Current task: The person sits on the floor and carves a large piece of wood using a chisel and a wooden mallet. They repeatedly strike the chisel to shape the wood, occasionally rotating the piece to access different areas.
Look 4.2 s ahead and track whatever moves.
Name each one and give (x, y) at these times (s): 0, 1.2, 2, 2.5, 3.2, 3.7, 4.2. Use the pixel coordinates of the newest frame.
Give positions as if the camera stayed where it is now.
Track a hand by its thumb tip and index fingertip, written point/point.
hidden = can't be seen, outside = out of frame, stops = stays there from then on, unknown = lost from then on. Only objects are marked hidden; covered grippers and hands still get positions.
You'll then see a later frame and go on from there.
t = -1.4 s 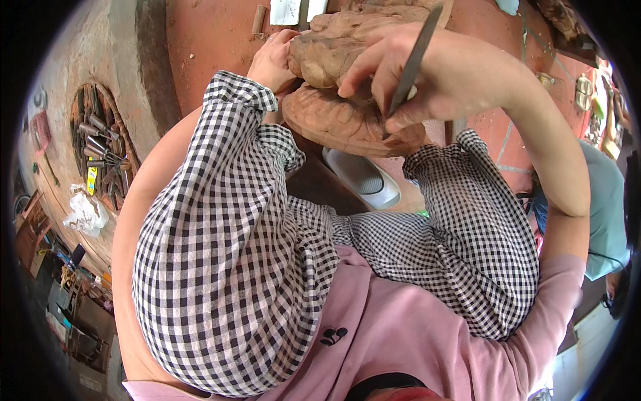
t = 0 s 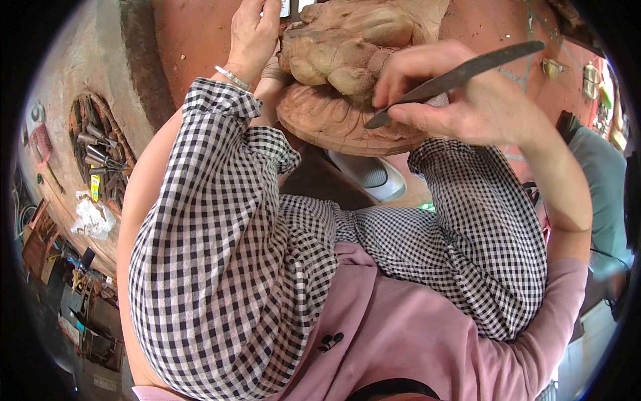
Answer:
carved wooden statue: (356, 55) (368, 72) (367, 75) (371, 73) (369, 70) stops
flat metal scraper blade: (456, 78) (472, 95) (470, 108) (474, 94) (460, 103) stops
left hand: outside (354, 4)/outside (353, 7)/outside (350, 7)/outside (355, 7)/outside (350, 7)/outside (347, 6)/outside
right hand: (404, 115)/(400, 98) (413, 117)/(413, 116) (410, 125)/(412, 117) (414, 118)/(412, 112) (406, 126)/(406, 121) (403, 123)/(395, 110) (399, 123)/(395, 114)

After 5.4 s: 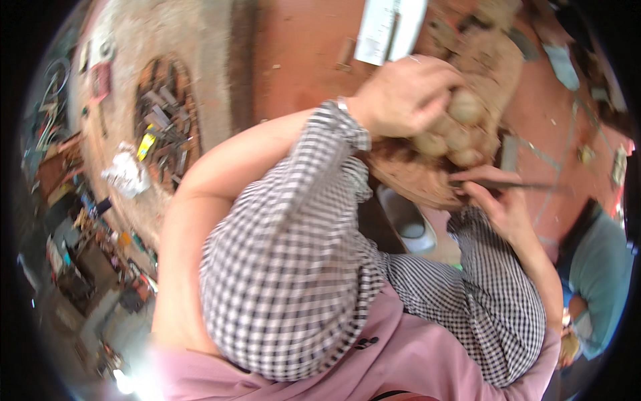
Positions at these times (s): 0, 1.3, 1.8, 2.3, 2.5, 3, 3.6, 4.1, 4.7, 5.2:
carved wooden statue: (469, 100) (474, 70) (469, 99) (471, 102) (470, 101) (469, 100) (454, 128) (460, 136) (458, 141) (465, 143)
flat metal scraper blade: (506, 184) (483, 192) (457, 153) (431, 150) (451, 155) (426, 159) (525, 184) (540, 167) (539, 199) (516, 176)
left hand: (439, 96)/(459, 81) (454, 128)/(478, 120) (456, 129)/(480, 112) (456, 119)/(482, 115) (459, 123)/(482, 117) (457, 119)/(481, 113) (459, 126)/(485, 109) (450, 190)/(494, 153) (441, 184)/(497, 151) (433, 211)/(493, 145)
right hand: (467, 186)/(461, 178) (454, 185)/(441, 182) (456, 181)/(442, 179) (450, 181)/(442, 175) (453, 186)/(447, 178) (448, 181)/(444, 177) (474, 184)/(474, 171) (513, 176)/(509, 161) (553, 193)/(516, 172) (501, 174)/(484, 170)

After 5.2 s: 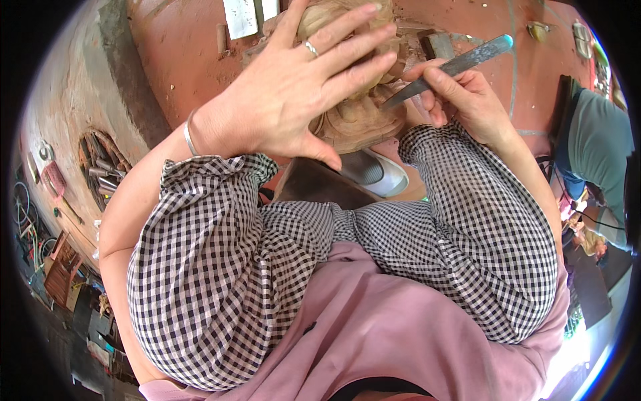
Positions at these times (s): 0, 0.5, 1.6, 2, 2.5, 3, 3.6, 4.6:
carved wooden statue: (351, 60) (353, 38) (357, 34) (354, 35) (355, 35) (348, 32) (357, 20) (355, 9)
flat metal scraper blade: (449, 70) (430, 77) (440, 63) (445, 67) (440, 68) (442, 83) (433, 74) (424, 71)
left hand: (352, 155)/(391, 46) (347, 153)/(381, 79) (332, 101)/(375, 83) (330, 95)/(374, 82) (328, 92)/(372, 82) (329, 89)/(372, 83) (325, 93)/(362, 82) (321, 94)/(357, 86)
right hand: (426, 76)/(405, 80) (406, 87)/(395, 92) (395, 96)/(392, 95) (395, 96)/(393, 96) (394, 96)/(391, 96) (394, 103)/(389, 97) (386, 105)/(381, 100) (380, 104)/(379, 103)

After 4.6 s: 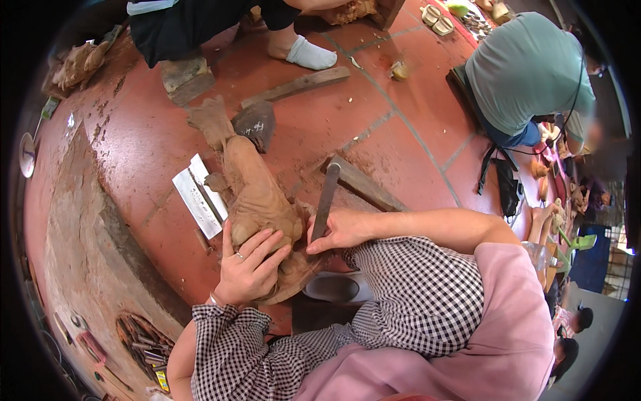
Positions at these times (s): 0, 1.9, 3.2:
carved wooden statue: (258, 200) (258, 199) (257, 215)
flat metal scraper blade: (324, 206) (330, 200) (339, 218)
left hand: (270, 262)/(285, 248) (273, 258)/(288, 248) (264, 252)/(277, 233)
right hand: (309, 248)/(312, 246) (313, 243)/(318, 244) (325, 252)/(318, 247)

